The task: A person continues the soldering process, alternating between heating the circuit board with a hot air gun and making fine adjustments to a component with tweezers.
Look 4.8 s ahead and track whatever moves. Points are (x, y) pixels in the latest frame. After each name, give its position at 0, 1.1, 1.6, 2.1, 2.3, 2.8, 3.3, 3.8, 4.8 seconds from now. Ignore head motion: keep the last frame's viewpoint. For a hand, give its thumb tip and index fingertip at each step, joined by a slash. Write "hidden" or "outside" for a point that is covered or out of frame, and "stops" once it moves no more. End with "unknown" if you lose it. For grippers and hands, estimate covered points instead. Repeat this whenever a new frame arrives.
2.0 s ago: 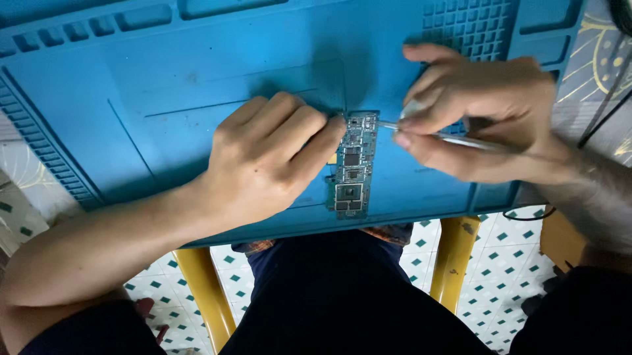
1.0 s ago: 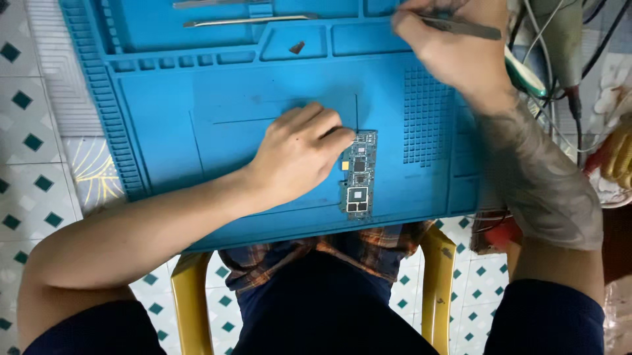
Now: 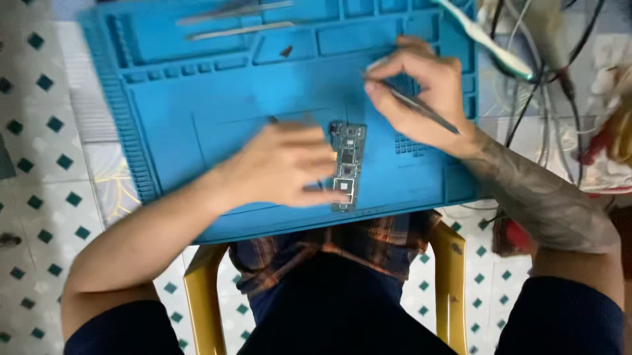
silver tweezers with perforated grip: (412, 103) (417, 140) (418, 141) (419, 136) stops
thin black-handled metal tool: (298, 148) (311, 111) (307, 116) stops
small white pick: (376, 65) (375, 119) stops
left hand: (347, 203)/(321, 171) (334, 120)/(337, 119) (333, 132)/(334, 119) (331, 127)/(333, 121) (332, 128)/(334, 120) (333, 126)/(334, 119) (332, 126)/(333, 120) (333, 132)/(335, 121) (329, 125)/(334, 121)
right hand: (368, 81)/(371, 77) (372, 136)/(383, 134) stops

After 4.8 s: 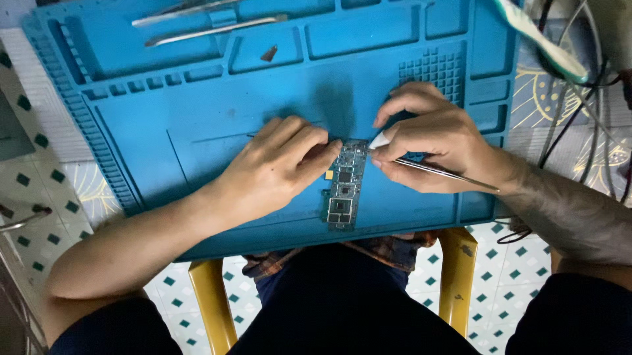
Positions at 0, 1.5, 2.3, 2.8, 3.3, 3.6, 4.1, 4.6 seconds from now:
left hand: (326, 148)/(332, 145) (327, 146)/(333, 144) (314, 138)/(328, 138) (333, 155)/(331, 149) stops

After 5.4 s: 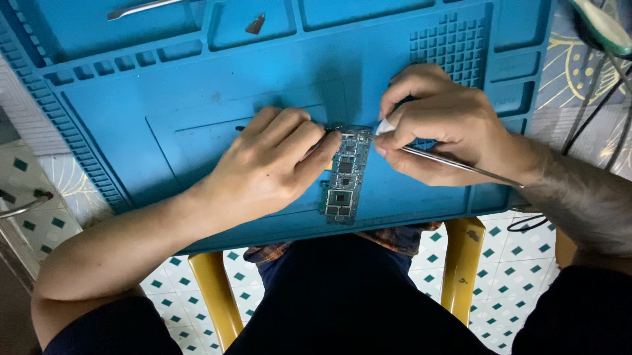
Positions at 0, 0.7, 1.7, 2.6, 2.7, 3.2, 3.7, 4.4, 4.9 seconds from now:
silver tweezers with perforated grip: (445, 161) (445, 160) (460, 152) (444, 167) (444, 167) (446, 165) (443, 170) (451, 167) (455, 126)
thin black-handled metal tool: (295, 129) (295, 130) (300, 128) (294, 157) (293, 158) (293, 158) (300, 164) (302, 169) (297, 186)
small white pick: (385, 127) (384, 127) (394, 118) (384, 131) (383, 131) (384, 129) (380, 131) (386, 133) (401, 86)
left hand: (332, 144)/(333, 137) (328, 141)/(332, 137) (312, 121)/(332, 124) (338, 163)/(338, 134) (339, 164)/(338, 135) (339, 166)/(339, 136) (343, 194)/(338, 136) (342, 194)/(341, 138) (359, 221)/(359, 146)
right hand: (375, 148)/(395, 152) (376, 150)/(394, 154) (382, 142)/(394, 138) (377, 151)/(391, 154) (378, 154)/(392, 156) (379, 156)/(391, 157) (373, 155)/(390, 156) (375, 153)/(395, 156) (383, 115)/(396, 109)

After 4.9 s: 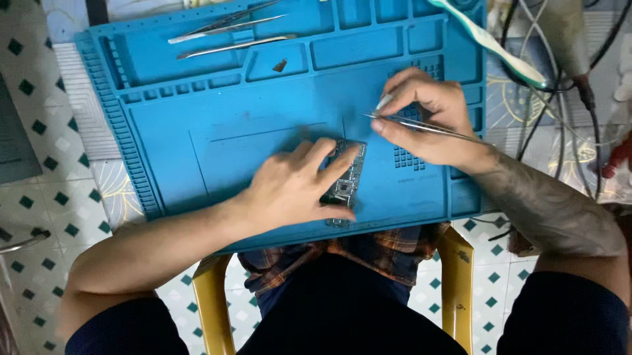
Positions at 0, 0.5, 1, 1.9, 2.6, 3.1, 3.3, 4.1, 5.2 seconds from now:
small circuit board: (345, 182) (345, 188) (344, 182) (349, 156) (353, 155) (358, 150) stops
silver tweezers with perforated grip: (425, 127) (423, 115) (432, 119) (438, 127) (446, 125) (446, 125) (444, 127) stops
thin black-handled metal tool: (306, 185) hidden hidden (301, 180) (325, 143) (333, 149) (335, 151) hidden hidden
small white pick: (384, 101) (372, 96) (379, 109) (387, 128) (390, 132) (390, 130) (389, 131) stops
left hand: (357, 219)/(356, 149) (366, 236)/(369, 160) (360, 247)/(368, 173) (347, 205)/(340, 159) (353, 139)/(357, 147) (362, 145)/(364, 146) (361, 144)/(365, 149) (358, 142)/(362, 150) (355, 141)/(356, 154)
right hand: (373, 122)/(382, 117) (363, 111)/(374, 106) (375, 132)/(382, 123) (386, 151)/(396, 141) (392, 160)/(401, 148) (391, 157)/(400, 150) (390, 157)/(399, 150) (388, 158)/(395, 149) (388, 152)/(401, 149)

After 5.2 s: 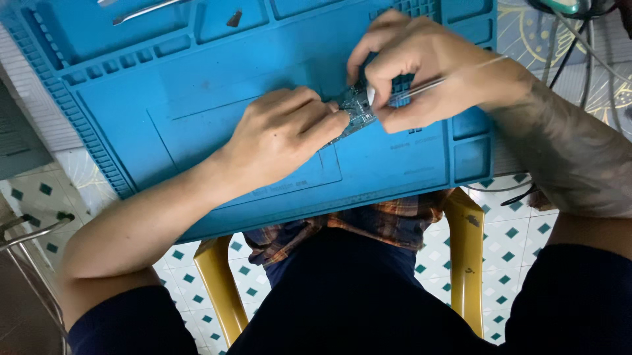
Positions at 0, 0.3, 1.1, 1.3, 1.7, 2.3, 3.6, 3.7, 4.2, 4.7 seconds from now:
small circuit board: (336, 118) (336, 118) (333, 134) stops
silver tweezers with perforated grip: (437, 81) (443, 72) (438, 83) (436, 95) (432, 102) (428, 100) (429, 96) (427, 94) (425, 105) (427, 97)
small white pick: (370, 95) (371, 87) (365, 97) (368, 107) (367, 112) (366, 114) (365, 112) (366, 107) (363, 117) (366, 112)
left hand: (330, 106)/(333, 121) (330, 106)/(332, 122) (332, 124)/(318, 127) (332, 131)/(314, 137) (335, 129)/(312, 141) (336, 130)/(311, 145) stops
right hand: (372, 116)/(387, 110) (371, 116)/(383, 108) (370, 127)/(381, 111) (375, 140)/(389, 127) (370, 140)/(381, 132) (368, 138)/(379, 128) (367, 135)/(385, 129) (366, 134)/(382, 128) (365, 136)/(379, 132) (366, 140)/(385, 132)

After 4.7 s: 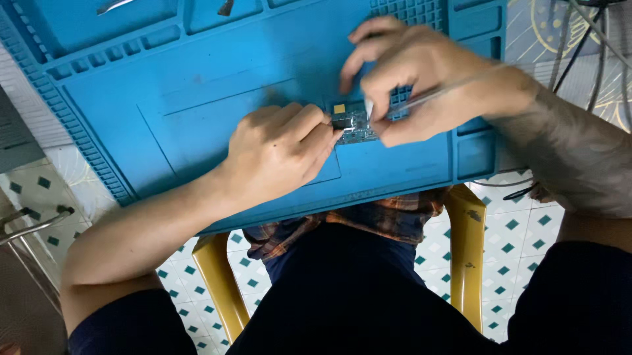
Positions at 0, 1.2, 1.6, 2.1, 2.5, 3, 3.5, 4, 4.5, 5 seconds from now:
silver tweezers with perforated grip: (433, 93) (431, 103) (435, 97) (433, 103) (432, 99) (432, 93) (433, 89) (419, 99) outside (456, 35)
thin black-handled metal tool: (303, 130) (303, 131) (304, 131) (305, 131) (303, 133) (302, 133) (301, 134) (304, 135) (274, 119) (273, 117)
small white pick: (368, 107) (363, 116) (365, 112) (363, 115) (364, 114) (367, 106) hidden hidden hidden (377, 27)
left hand: (339, 131)/(315, 140) (338, 131)/(315, 139) (338, 128)/(314, 141) (340, 129)/(317, 140) (339, 131)/(314, 143) (338, 132)/(314, 142) (337, 132)/(310, 146) (337, 135)/(316, 139) (317, 111)/(310, 113) (317, 114)/(305, 114)
right hand: (368, 137)/(388, 129) (371, 138)/(388, 126) (368, 136)/(386, 124) (370, 135)/(387, 124) (371, 137)/(390, 121) (369, 137)/(385, 122) (366, 129)/(389, 118) (361, 137)/(386, 129) (380, 35)/(398, 23) (374, 50)/(383, 41)

